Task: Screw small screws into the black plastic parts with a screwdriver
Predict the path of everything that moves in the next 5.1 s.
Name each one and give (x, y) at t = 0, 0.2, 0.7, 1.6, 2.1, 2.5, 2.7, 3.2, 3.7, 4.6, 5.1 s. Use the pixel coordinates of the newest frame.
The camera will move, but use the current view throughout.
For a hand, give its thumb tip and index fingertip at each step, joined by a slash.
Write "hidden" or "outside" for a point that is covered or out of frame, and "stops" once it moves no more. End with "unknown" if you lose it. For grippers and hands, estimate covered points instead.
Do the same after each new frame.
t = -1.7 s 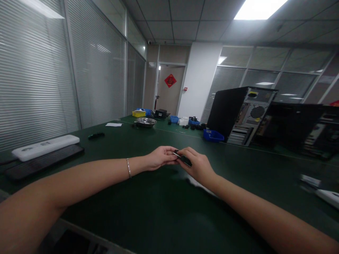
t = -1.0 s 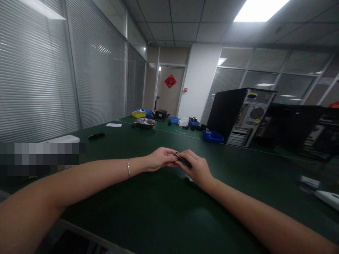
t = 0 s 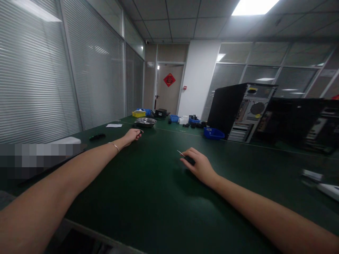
small black plastic part: (141, 132) (156, 138) (176, 156) (176, 157) (176, 157) (175, 157) (176, 157) (175, 155) (173, 153) (175, 155) (177, 156)
left hand: (145, 131)/(147, 133) (158, 141)/(159, 139) (178, 160)/(181, 157) (178, 160)/(181, 157) (177, 160)/(181, 157) (177, 161)/(180, 158) (177, 160)/(180, 157) (177, 159)/(179, 155) (176, 159)/(177, 151) (177, 158)/(181, 154) (178, 159)/(182, 156)
right hand: (184, 161)/(181, 157) (188, 160)/(186, 154) (189, 164)/(183, 158) (188, 165)/(180, 157) (187, 165)/(179, 156) (186, 166)/(178, 158) (186, 166)/(178, 158) (186, 165)/(179, 156) (186, 167)/(177, 158) (188, 162)/(181, 155) (187, 164)/(179, 156)

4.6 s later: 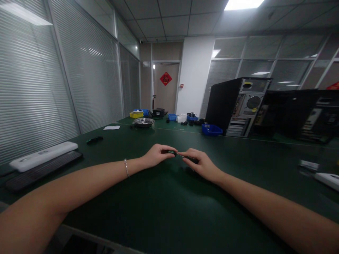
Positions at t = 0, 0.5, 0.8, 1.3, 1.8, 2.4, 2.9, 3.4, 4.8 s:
screwdriver with black and green handle: (190, 159) (189, 160) (188, 160) (188, 160) (191, 153) (184, 159) (190, 150) (186, 154) (186, 157)
right hand: (185, 160)/(178, 153) (184, 161)/(176, 154) (184, 162)/(176, 154) (183, 161)/(176, 155) (186, 153)/(182, 152) (180, 165)/(178, 162) (184, 154)/(181, 152) (179, 159)/(178, 155) (179, 159)/(177, 154)

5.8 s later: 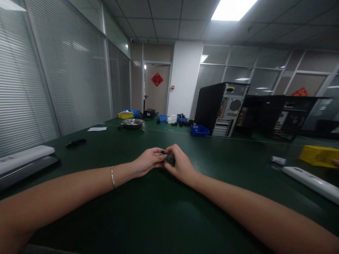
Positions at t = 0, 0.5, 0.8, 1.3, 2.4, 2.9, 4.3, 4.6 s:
screwdriver with black and green handle: (170, 159) (170, 160) (169, 159) (171, 158) (176, 155) (176, 157) stops
small black plastic part: hidden hidden hidden hidden (143, 138) (159, 152) stops
left hand: (166, 158)/(167, 153) (168, 156)/(167, 153) (167, 156)/(169, 154) (168, 157)/(171, 154) (147, 140)/(147, 138) (161, 154)/(164, 150) (162, 158)/(166, 153) (162, 157)/(165, 153)
right hand: (168, 162)/(166, 154) (167, 163)/(166, 155) (166, 162)/(165, 155) (166, 160)/(163, 156) (171, 157)/(169, 150) (173, 157)/(168, 153) (172, 159)/(166, 155) (171, 160)/(163, 154)

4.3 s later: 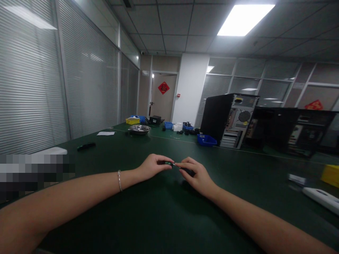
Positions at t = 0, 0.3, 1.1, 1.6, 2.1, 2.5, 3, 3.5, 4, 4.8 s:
small black plastic part: (171, 164) (169, 164) (170, 165) (170, 163) (168, 160) (169, 162) (170, 164) (172, 166) (172, 165) (173, 179)
left hand: (172, 169)/(176, 163) (172, 167)/(175, 164) (172, 169)/(175, 165) (172, 168)/(175, 163) (172, 166)/(170, 157) (172, 168)/(174, 159) (173, 168)/(177, 160) (174, 169)/(177, 165) (174, 168)/(177, 165) (174, 181)/(177, 178)

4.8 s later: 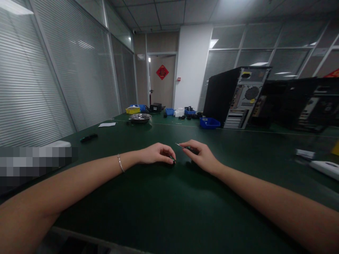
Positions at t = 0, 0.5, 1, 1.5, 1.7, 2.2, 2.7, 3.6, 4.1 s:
screwdriver with black and green handle: (191, 150) (191, 151) (188, 158) (187, 160) (187, 160) (190, 149) (188, 150) (187, 147) (190, 149)
small black plastic part: (173, 161) (169, 156) (170, 158) (171, 150) (171, 150) (174, 152) (176, 150) (125, 125) hidden
left hand: (173, 163)/(178, 160) (180, 163)/(174, 159) (171, 168)/(173, 156) (172, 159)/(175, 148) (172, 158)/(176, 146) (177, 162)/(181, 150) (178, 146)/(182, 147) (127, 121)/(131, 125) (170, 148)/(172, 148)
right hand: (185, 150)/(180, 146) (184, 154)/(181, 152) (184, 169)/(181, 164) (183, 172)/(179, 164) (184, 171)/(180, 165) (180, 153)/(184, 150) (179, 153)/(183, 151) (181, 152)/(180, 148) (184, 150)/(179, 143)

